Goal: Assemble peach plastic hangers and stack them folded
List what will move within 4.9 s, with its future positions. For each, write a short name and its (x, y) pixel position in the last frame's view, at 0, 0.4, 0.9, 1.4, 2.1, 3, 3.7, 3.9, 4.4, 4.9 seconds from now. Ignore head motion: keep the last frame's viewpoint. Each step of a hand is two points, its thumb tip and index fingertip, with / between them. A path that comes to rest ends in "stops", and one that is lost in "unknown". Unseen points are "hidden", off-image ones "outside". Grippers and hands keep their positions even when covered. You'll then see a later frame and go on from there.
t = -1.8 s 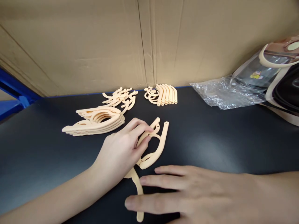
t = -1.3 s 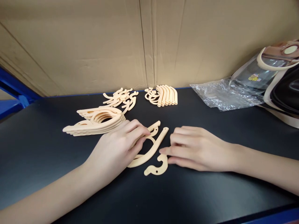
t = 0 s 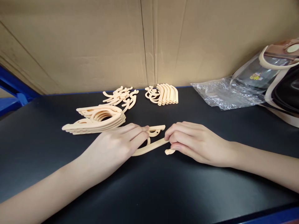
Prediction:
peach hooked hanger extension: (177, 147) (178, 146) (179, 131) (177, 139) (177, 139) (178, 138) (178, 142) (178, 143) (178, 146) (179, 146)
left hand: (140, 139)/(147, 138) (149, 140)/(150, 134) (155, 152)/(157, 148) (154, 152)/(149, 155) (156, 152)/(150, 152) (157, 151)/(152, 151) (156, 152)/(153, 152) (156, 152)/(155, 150) (155, 152)/(153, 154) (154, 153)/(153, 155)
right hand: (172, 147)/(173, 149) (178, 144)/(179, 147) (177, 129)/(180, 133) (170, 159)/(171, 142) (168, 149)/(176, 145) (168, 146)/(183, 147) (168, 146)/(180, 147) (169, 147)/(180, 148) (169, 149)/(180, 150) (168, 150)/(181, 150)

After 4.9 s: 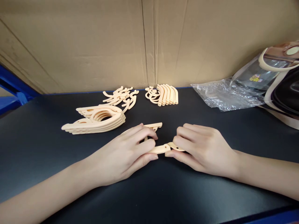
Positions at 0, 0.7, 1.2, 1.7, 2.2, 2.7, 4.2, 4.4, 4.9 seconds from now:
peach folding hanger body: (145, 140) (145, 140) (146, 141) (146, 141) (146, 141) (145, 145) (143, 153) (143, 156) (142, 158)
peach hooked hanger extension: (178, 147) (178, 149) (179, 149) (179, 150) (179, 150) (181, 158) (164, 150) (165, 165) (164, 177)
left hand: (153, 154)/(152, 155) (153, 155)/(151, 157) (152, 154)/(151, 156) (153, 153)/(151, 156) (154, 155)/(152, 157) (150, 146)/(153, 152) (144, 133)/(148, 138) (142, 133)/(145, 136) (141, 135)/(145, 135)
right hand: (168, 151)/(180, 151) (168, 153)/(180, 152) (167, 152)/(180, 152) (168, 152)/(181, 153) (168, 152)/(179, 153) (169, 165)/(177, 159) (175, 152)/(169, 160) (173, 167)/(168, 171) (174, 176)/(171, 187)

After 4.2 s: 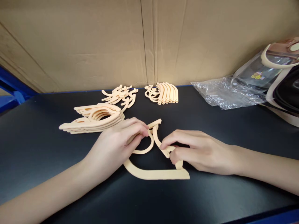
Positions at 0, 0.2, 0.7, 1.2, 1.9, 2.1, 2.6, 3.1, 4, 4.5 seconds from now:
peach folding hanger body: (143, 152) (142, 155) (141, 157) (141, 157) (144, 155) (146, 152) (152, 148) (154, 146) (165, 144) (168, 143)
peach hooked hanger extension: (164, 149) (166, 165) (164, 177) (163, 176) (157, 172) (160, 161) (166, 138) (166, 134) (167, 129) (163, 128)
left hand: (143, 132)/(148, 137) (142, 132)/(145, 135) (141, 134)/(145, 134) (135, 134)/(144, 132) (134, 133)/(147, 130) (138, 134)/(149, 132) (137, 136)/(152, 136) (137, 135)/(154, 134) (147, 138)/(156, 126) (150, 146)/(157, 126)
right hand: (175, 151)/(169, 159) (174, 166)/(168, 171) (174, 177)/(172, 187) outside/(168, 188) (181, 186)/(163, 184) (177, 170)/(162, 171) (176, 147)/(162, 151) (177, 142)/(164, 143) (178, 130)/(171, 128) (170, 143)/(168, 131)

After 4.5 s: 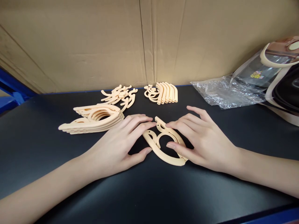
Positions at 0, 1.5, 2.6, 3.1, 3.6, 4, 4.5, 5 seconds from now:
peach folding hanger body: (167, 142) (157, 144) (146, 128) (115, 120) (91, 114) stops
peach hooked hanger extension: (163, 128) (149, 135) hidden hidden hidden hidden hidden hidden
left hand: (149, 146)/(156, 126) (153, 159)/(158, 118) (141, 143)/(155, 104) unknown
right hand: (170, 143)/(168, 131) (168, 159)/(155, 127) (177, 116)/(171, 112) (174, 119)/(169, 115) (173, 121)/(168, 118) (172, 123)/(167, 123) (171, 125)/(168, 128) (172, 126)/(168, 130)

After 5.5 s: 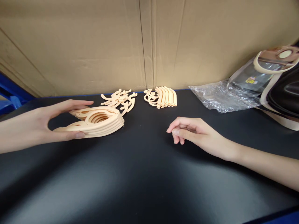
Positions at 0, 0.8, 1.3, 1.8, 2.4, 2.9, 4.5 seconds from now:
left hand: (88, 131)/(91, 104) (85, 134)/(87, 102) (82, 135)/(85, 103) (83, 135)/(85, 103) (87, 133)/(87, 99) (90, 132)/(88, 99) (81, 128)/(76, 85)
right hand: (172, 132)/(168, 135) (172, 132)/(168, 136) (173, 133)/(169, 137) (172, 134)/(168, 139) (172, 135)/(169, 140) (172, 136)/(169, 140) (172, 137)/(168, 142)

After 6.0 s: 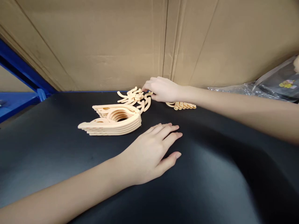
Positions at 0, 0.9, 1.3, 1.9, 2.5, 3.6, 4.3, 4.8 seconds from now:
peach hooked hanger extension: (150, 98) (151, 96) (163, 81) (181, 137) (178, 137) (178, 138) (176, 141) (173, 139)
peach hooked hanger extension: hidden hidden hidden hidden (163, 87) (159, 83) (208, 145) (177, 139)
left hand: (179, 154)/(182, 137) (179, 154)/(182, 137) (179, 154)/(182, 139) (176, 146)/(183, 138) (178, 149)/(179, 143) (177, 148)/(179, 141) (173, 150)/(178, 144) (174, 147)/(178, 139)

